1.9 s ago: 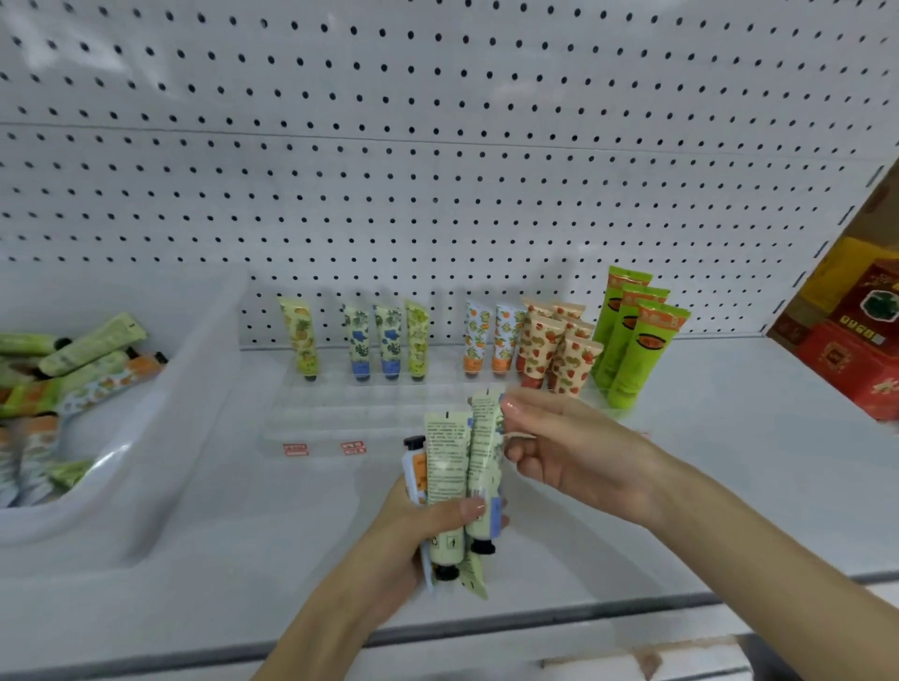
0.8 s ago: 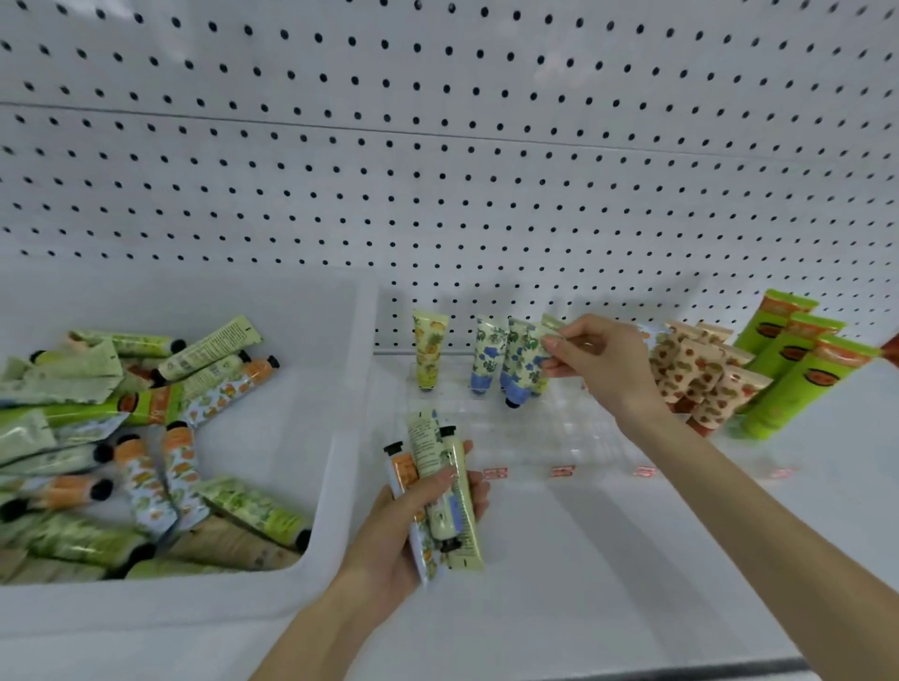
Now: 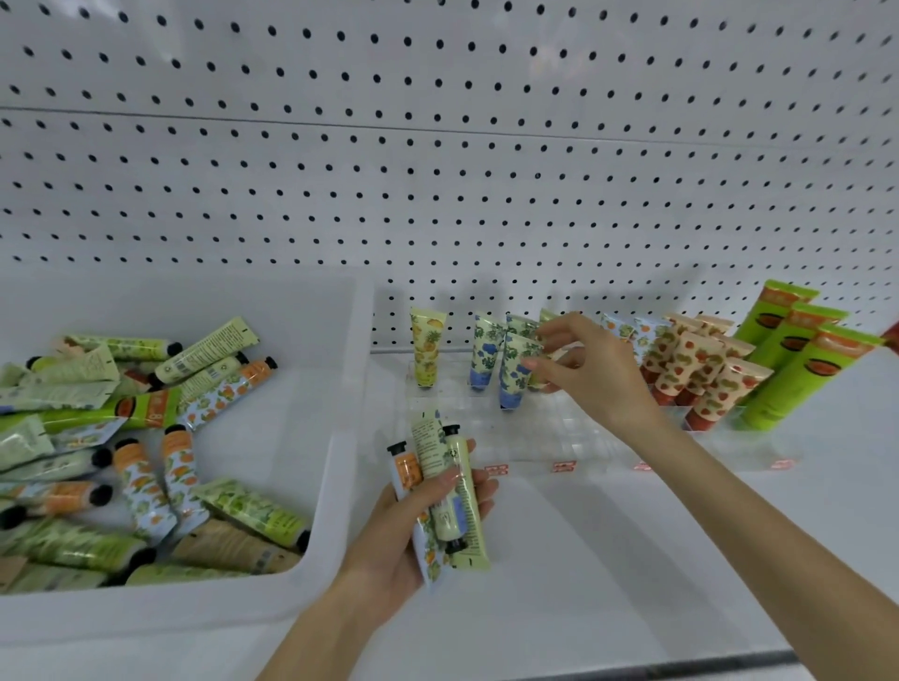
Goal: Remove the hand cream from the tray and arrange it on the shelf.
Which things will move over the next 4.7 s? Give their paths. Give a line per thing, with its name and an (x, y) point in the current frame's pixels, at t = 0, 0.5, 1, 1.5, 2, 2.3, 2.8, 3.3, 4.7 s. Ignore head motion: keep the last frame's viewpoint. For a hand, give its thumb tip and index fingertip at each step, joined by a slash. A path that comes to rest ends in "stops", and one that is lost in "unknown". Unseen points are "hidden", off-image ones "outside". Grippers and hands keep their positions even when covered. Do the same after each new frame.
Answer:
green leaf-print hand cream tube: (468, 503) (474, 496) (478, 495) (635, 393) (599, 348) (588, 343) (583, 340) (576, 352) (571, 339)
blue floral hand cream tube: (440, 477) (438, 486) (437, 487) (467, 478) (498, 462) (494, 459) (490, 459) (490, 458) (498, 433)
light blue orange-print hand cream tube: (416, 511) (414, 513) (415, 516) (438, 507) (468, 490) (465, 489) (465, 487) (465, 486) (435, 482)
left hand: (458, 480)/(475, 454) (458, 477)/(475, 447) (456, 480)/(475, 445) (494, 479)/(499, 449) (513, 470)/(517, 430) (510, 466)/(512, 429) (508, 463)/(513, 427) (509, 463)/(513, 429) (495, 472)/(484, 450)
right hand: (525, 357)/(537, 337) (491, 516)/(477, 528) (485, 504)/(473, 527) (677, 393)/(660, 368) (616, 312)/(616, 318) (599, 299)/(600, 305) (597, 299)/(596, 303) (582, 317)/(588, 310) (505, 417)/(512, 410)

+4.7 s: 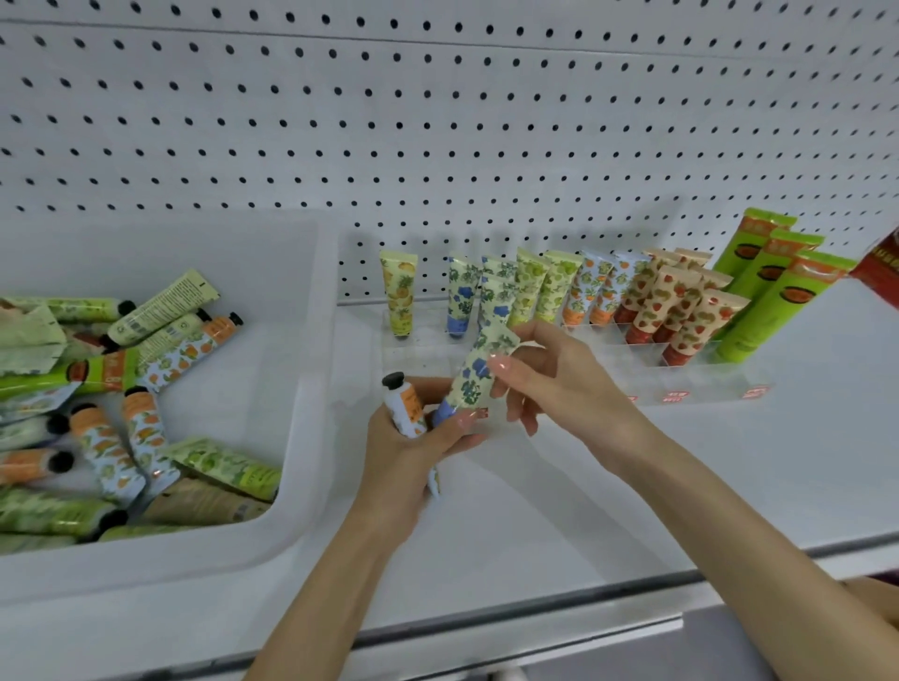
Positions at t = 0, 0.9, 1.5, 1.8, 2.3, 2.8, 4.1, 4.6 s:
blue floral hand cream tube: (475, 374) (469, 308) (466, 319) stops
light blue orange-print hand cream tube: (413, 428) (386, 424) (414, 434) (414, 434) (413, 433) (478, 399) (651, 306) (640, 304)
left hand: (474, 414)/(463, 394) (429, 385)/(437, 395) (414, 385)/(430, 394) (419, 385)/(437, 392) (409, 383)/(444, 381) (462, 380)/(469, 372) (608, 427)/(586, 377) (608, 423)/(588, 375)
right hand: (481, 357)/(489, 351) (480, 286)/(487, 294) (473, 299)/(482, 296) (469, 299)/(479, 290) (473, 294)/(482, 279) (516, 402)/(487, 420) (651, 263)/(652, 278) (644, 261)/(642, 266)

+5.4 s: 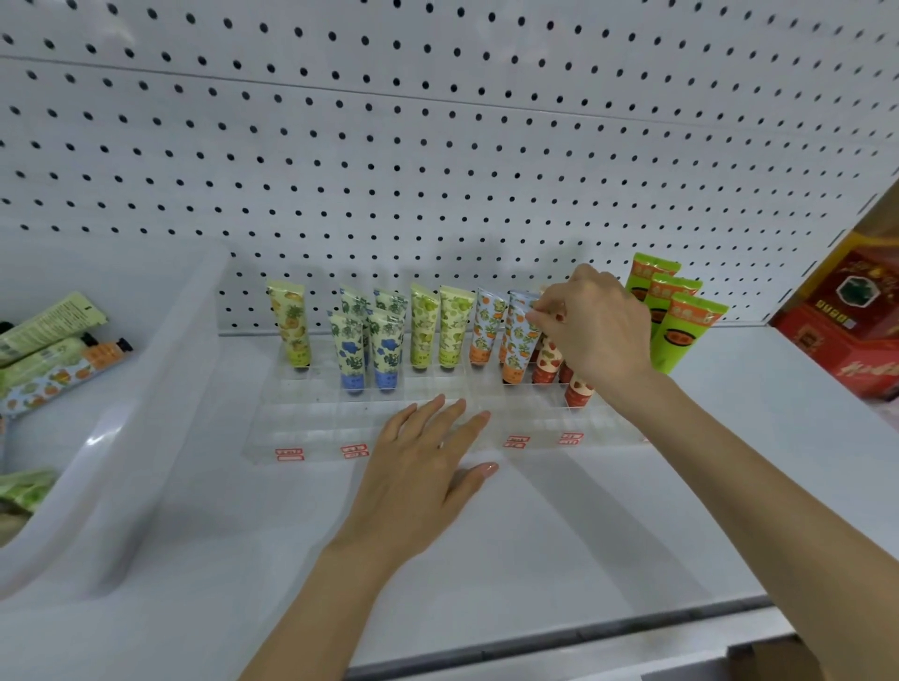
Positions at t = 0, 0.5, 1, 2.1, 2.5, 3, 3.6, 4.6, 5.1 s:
left hand: (490, 456)/(482, 415) (490, 454)/(480, 417) (483, 414)/(458, 366) outside outside outside outside outside outside
right hand: (530, 302)/(540, 302) (530, 305)/(539, 298) (485, 311)/(479, 271) outside/(21, 438) outside outside outside (12, 334)/(95, 307) (32, 317)/(60, 320)

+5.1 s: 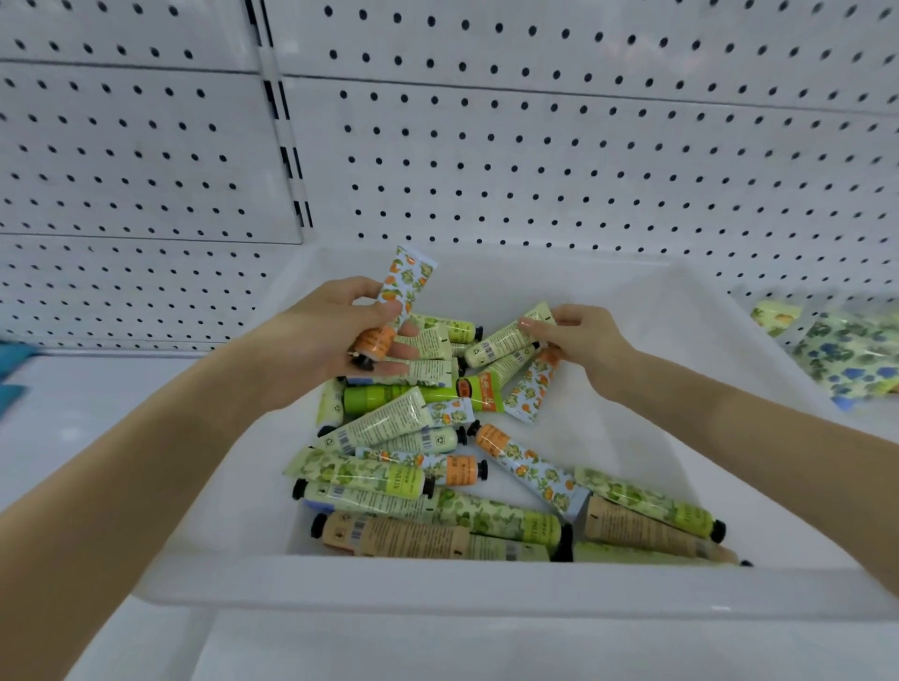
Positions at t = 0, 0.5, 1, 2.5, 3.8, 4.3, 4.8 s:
light blue orange-print hand cream tube: (392, 305) (415, 300) (401, 299) (358, 282) (388, 277) (402, 287) (352, 258)
pale green hand cream tube: (507, 338) (471, 317) (431, 321) (392, 298) (406, 309) (434, 286) (390, 306)
large lime green hand cream tube: (419, 396) (419, 396) (419, 396) (432, 382) (433, 333) (433, 333) (367, 285)
left hand: (400, 303)/(410, 305) (419, 305)/(437, 304) (441, 331)/(448, 326) (398, 291)/(405, 293) (437, 315)/(435, 312) (455, 316)/(447, 319) (413, 312)/(405, 299)
right hand: (518, 323)/(531, 326) (488, 281)/(482, 287) (474, 283)/(471, 284) (455, 383)/(461, 383) (468, 277)/(452, 298) (466, 274)/(450, 293) (466, 300)/(473, 302)

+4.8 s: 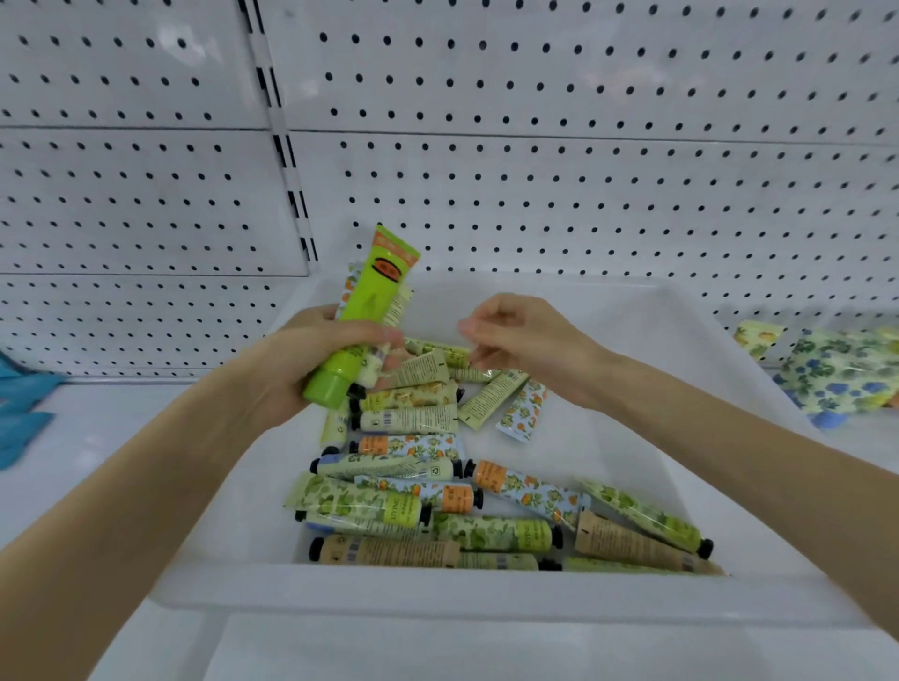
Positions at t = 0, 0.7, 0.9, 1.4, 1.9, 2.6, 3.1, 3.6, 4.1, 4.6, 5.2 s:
light blue orange-print hand cream tube: (350, 292) (314, 283) (314, 282) (329, 281) (580, 243) outside (836, 489) (771, 467) (784, 475) (791, 478) (784, 476)
pale green hand cream tube: (386, 334) (362, 330) (362, 330) (371, 338) (621, 321) outside (888, 533) (824, 496) (842, 494) stops
large lime green hand cream tube: (362, 317) (329, 302) (327, 303) (348, 306) (669, 292) outside outside outside outside outside outside
yellow-green fruit-print hand cream tube: (410, 374) (398, 372) (393, 372) (541, 385) (870, 388) outside outside outside outside (818, 366) (802, 355)
left hand: (405, 341)/(400, 327) (381, 308)/(371, 305) (382, 309)/(372, 306) (400, 321)/(381, 307) (674, 316)/(622, 287) outside outside/(864, 503) (842, 508)/(812, 470) (845, 500)/(865, 488) (864, 499)/(871, 486) (852, 501)/(859, 482)
right hand: (456, 327)/(464, 329) (425, 363)/(441, 359) (420, 365)/(439, 364) (542, 331)/(559, 336) (864, 321)/(882, 313) outside outside outside outside (810, 316)/(809, 316) (804, 311)/(799, 315)

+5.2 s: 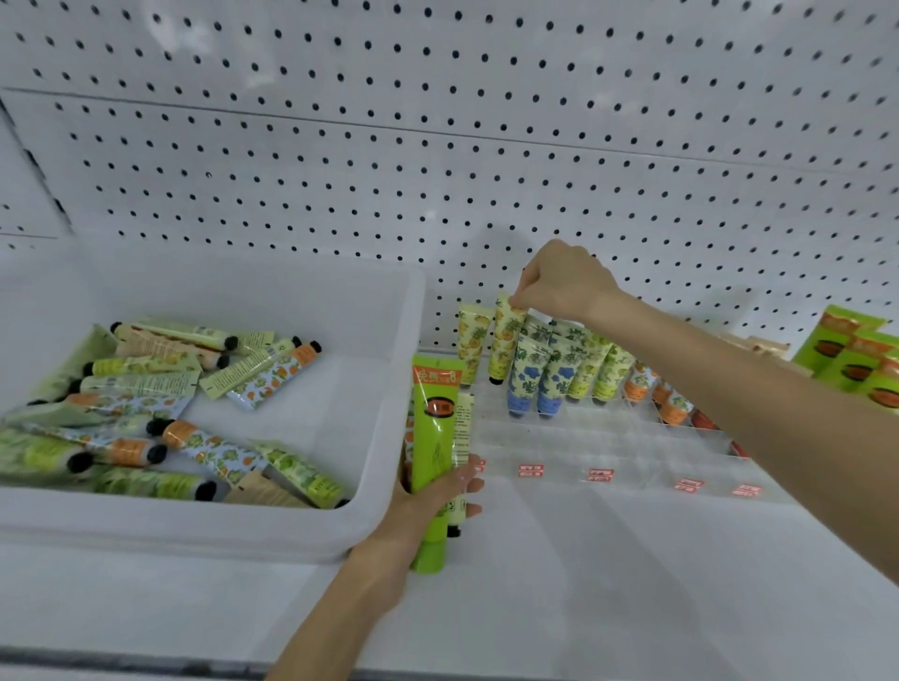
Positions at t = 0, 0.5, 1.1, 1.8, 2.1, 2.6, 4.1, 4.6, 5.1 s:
light blue orange-print hand cream tube: (409, 440) (410, 436) (410, 435) (409, 434) (410, 433) (457, 453) (720, 504) (722, 509) (728, 511)
pale green hand cream tube: (461, 456) (462, 455) (462, 455) (463, 455) (463, 459) (508, 492) (756, 523) (757, 524) (765, 524)
large lime green hand cream tube: (434, 462) (434, 464) (434, 464) (433, 464) (435, 463) (475, 491) outside outside outside
left hand: (473, 467)/(469, 447) (477, 466)/(475, 446) (476, 467)/(474, 449) (474, 469)/(478, 448) (478, 471)/(476, 454) (522, 517)/(504, 465) (762, 524)/(745, 488) (760, 520)/(754, 493) (782, 528)/(754, 490)
right hand: (518, 299)/(519, 303) (504, 314)/(507, 314) (508, 319)/(511, 314) (504, 323)/(513, 315) (509, 302)/(516, 299) (486, 420)/(499, 395) outside outside outside

